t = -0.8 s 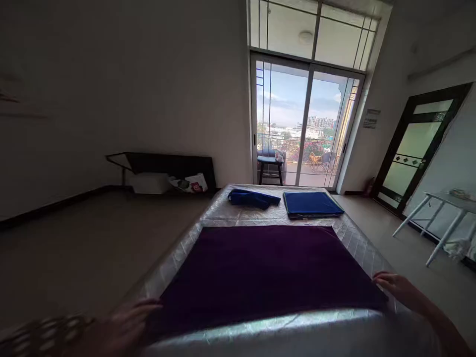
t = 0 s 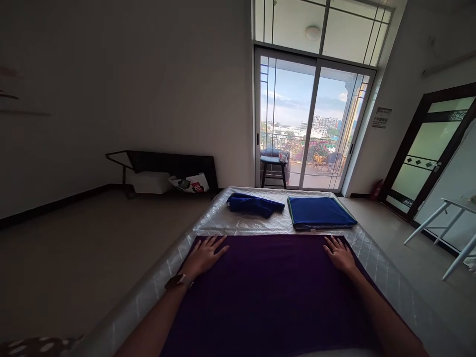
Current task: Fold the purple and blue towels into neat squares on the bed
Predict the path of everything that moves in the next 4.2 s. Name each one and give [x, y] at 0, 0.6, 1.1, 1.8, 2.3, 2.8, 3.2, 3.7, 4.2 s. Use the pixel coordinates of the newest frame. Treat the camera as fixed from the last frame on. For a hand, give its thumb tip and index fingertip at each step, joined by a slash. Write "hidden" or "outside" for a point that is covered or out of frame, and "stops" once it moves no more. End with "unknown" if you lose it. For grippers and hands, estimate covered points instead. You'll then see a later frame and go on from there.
right hand: [325, 246]/[325, 236] [268, 250]/[269, 240] [330, 242]/[330, 234] [268, 249]/[268, 238] [333, 244]/[333, 235] [327, 240]/[328, 231] [280, 252]/[281, 240] [334, 242]/[335, 233] [250, 269]/[255, 251]

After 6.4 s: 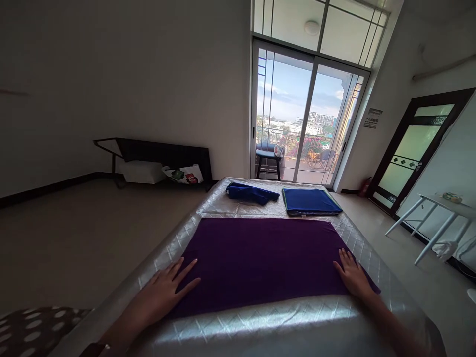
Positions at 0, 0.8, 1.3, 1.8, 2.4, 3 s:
left hand: [190, 282]/[195, 264] [218, 234]/[217, 224] [216, 243]/[217, 231] [211, 234]/[214, 226] [360, 299]/[353, 291] [364, 301]/[357, 300]
right hand: [333, 259]/[335, 248] [273, 233]/[276, 223] [323, 227]/[324, 220] [320, 226]/[322, 220] [320, 226]/[321, 219] [328, 221]/[328, 223]

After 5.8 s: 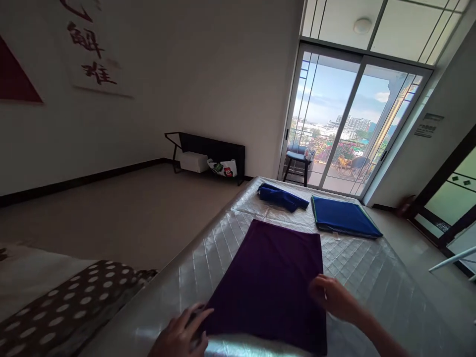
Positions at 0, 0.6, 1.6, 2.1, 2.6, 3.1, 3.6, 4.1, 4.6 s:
purple towel: [277, 274] [276, 271] [283, 268] [300, 356] [314, 323] [302, 230] [286, 258] [279, 272] [280, 277]
right hand: [311, 292]/[306, 296] [325, 331]/[313, 331] [374, 277]/[361, 264] outside/[440, 236] outside [375, 202]/[372, 206] [337, 301]/[330, 301] [334, 346]/[325, 346] [309, 240]/[310, 233]

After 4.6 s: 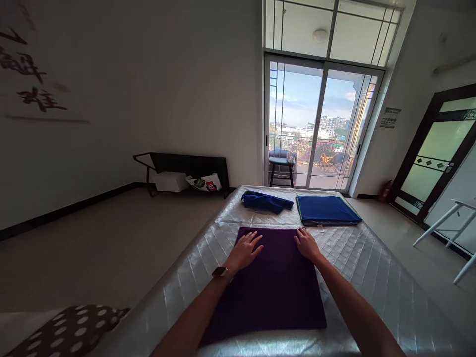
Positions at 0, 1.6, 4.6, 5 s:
left hand: [261, 246]/[261, 238] [271, 239]/[270, 229] unknown

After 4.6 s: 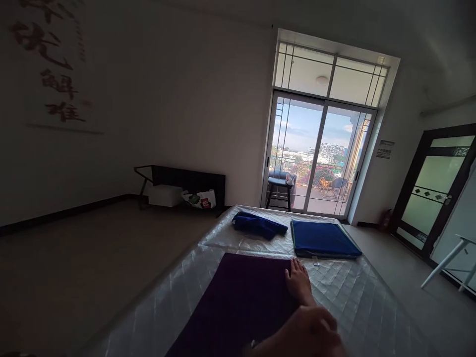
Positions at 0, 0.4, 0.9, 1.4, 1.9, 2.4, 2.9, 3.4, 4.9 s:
right hand: [287, 268]/[291, 258] [288, 270]/[291, 258] [287, 268]/[291, 257] [284, 274]/[291, 263] [286, 276]/[290, 263] [286, 274]/[292, 263] [284, 291]/[292, 276] [286, 295]/[291, 276] [284, 314]/[292, 293]

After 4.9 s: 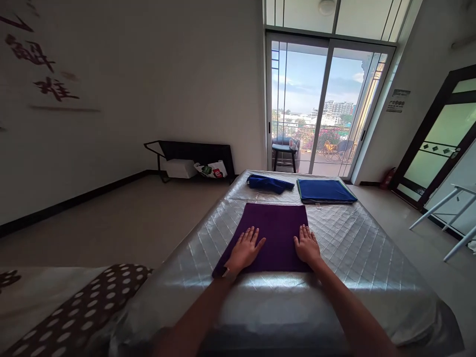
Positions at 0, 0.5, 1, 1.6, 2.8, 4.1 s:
left hand: [263, 242]/[259, 230] [248, 245]/[243, 233] [300, 250]/[299, 237] [253, 260]/[252, 245] [275, 231]/[271, 222] [294, 224]/[292, 216]
right hand: [294, 236]/[300, 226] [295, 247]/[301, 236] [298, 251]/[300, 236] [295, 249]/[302, 236] [292, 238]/[300, 227] [294, 221]/[300, 213]

